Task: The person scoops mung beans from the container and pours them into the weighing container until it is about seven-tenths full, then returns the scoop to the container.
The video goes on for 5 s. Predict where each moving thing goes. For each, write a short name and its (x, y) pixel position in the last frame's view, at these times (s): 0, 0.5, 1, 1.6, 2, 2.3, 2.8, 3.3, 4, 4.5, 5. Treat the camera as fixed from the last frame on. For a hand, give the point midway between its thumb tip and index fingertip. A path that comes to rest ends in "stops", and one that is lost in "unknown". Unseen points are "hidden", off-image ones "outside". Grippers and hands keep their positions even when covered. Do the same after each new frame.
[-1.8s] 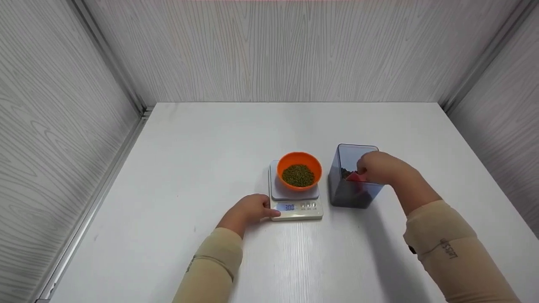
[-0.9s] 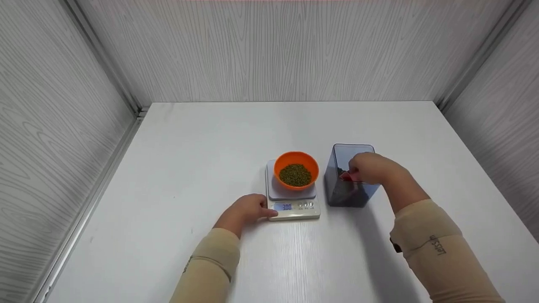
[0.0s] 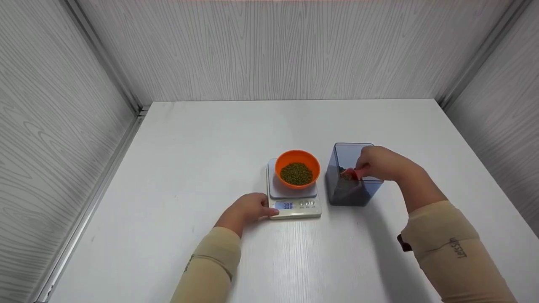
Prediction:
red plastic scoop: (353, 174) (355, 171) (358, 169) (362, 170) (362, 170) (363, 170) (364, 171) (365, 165) (345, 155) (338, 155) (336, 155)
right hand: (355, 170) (361, 167) (365, 165) (372, 165) (374, 165) (376, 167) (376, 167) (379, 162) (360, 152) (351, 150) (351, 149)

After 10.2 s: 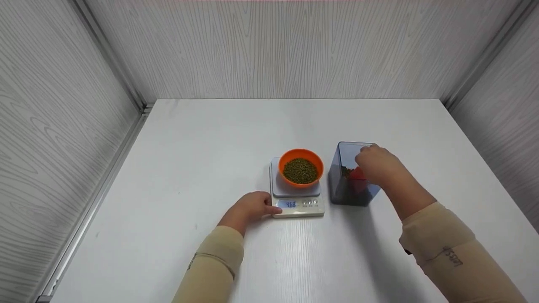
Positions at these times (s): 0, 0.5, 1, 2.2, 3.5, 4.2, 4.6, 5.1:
red plastic scoop: (358, 177) (357, 176) (356, 177) (352, 177) (359, 172) (365, 170) stops
right hand: (362, 166) (363, 166) (361, 166) (355, 173) (368, 167) (375, 167) (379, 168) (380, 169)

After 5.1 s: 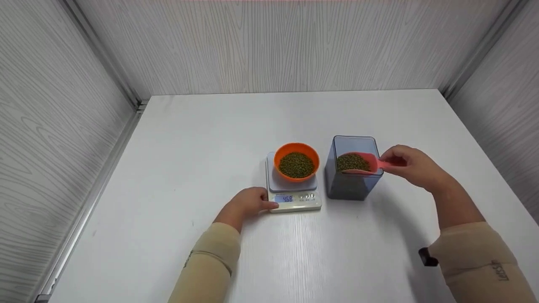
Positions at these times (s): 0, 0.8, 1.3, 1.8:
red plastic scoop: (363, 163) (365, 163) (360, 153) hidden
right hand: (376, 161) (378, 162) (373, 151) unknown

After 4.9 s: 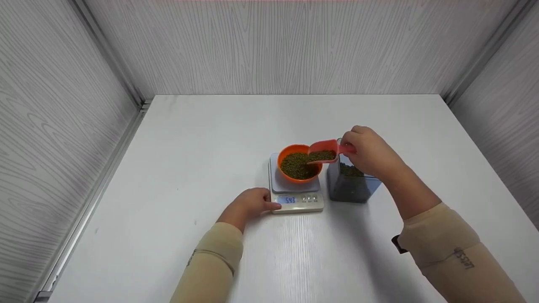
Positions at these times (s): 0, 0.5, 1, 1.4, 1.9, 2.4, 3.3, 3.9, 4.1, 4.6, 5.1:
red plastic scoop: (326, 151) (323, 151) (320, 152) (329, 142) (365, 144) (363, 155) (359, 173) (353, 172) stops
right hand: (340, 147) (336, 148) (335, 145) (345, 137) (380, 136) (362, 159) (360, 164) (358, 168) (357, 169) stops

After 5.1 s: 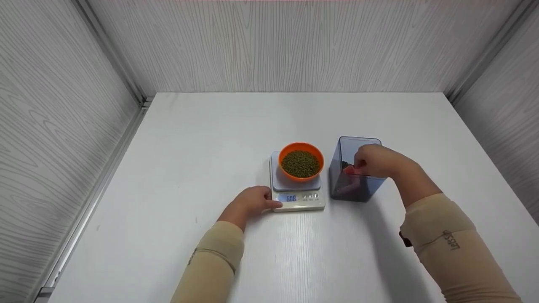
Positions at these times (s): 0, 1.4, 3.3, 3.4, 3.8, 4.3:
red plastic scoop: (352, 170) (361, 165) (368, 162) (367, 158) (350, 148) hidden
right hand: (354, 168) (371, 162) (381, 162) (380, 159) (365, 148) unknown

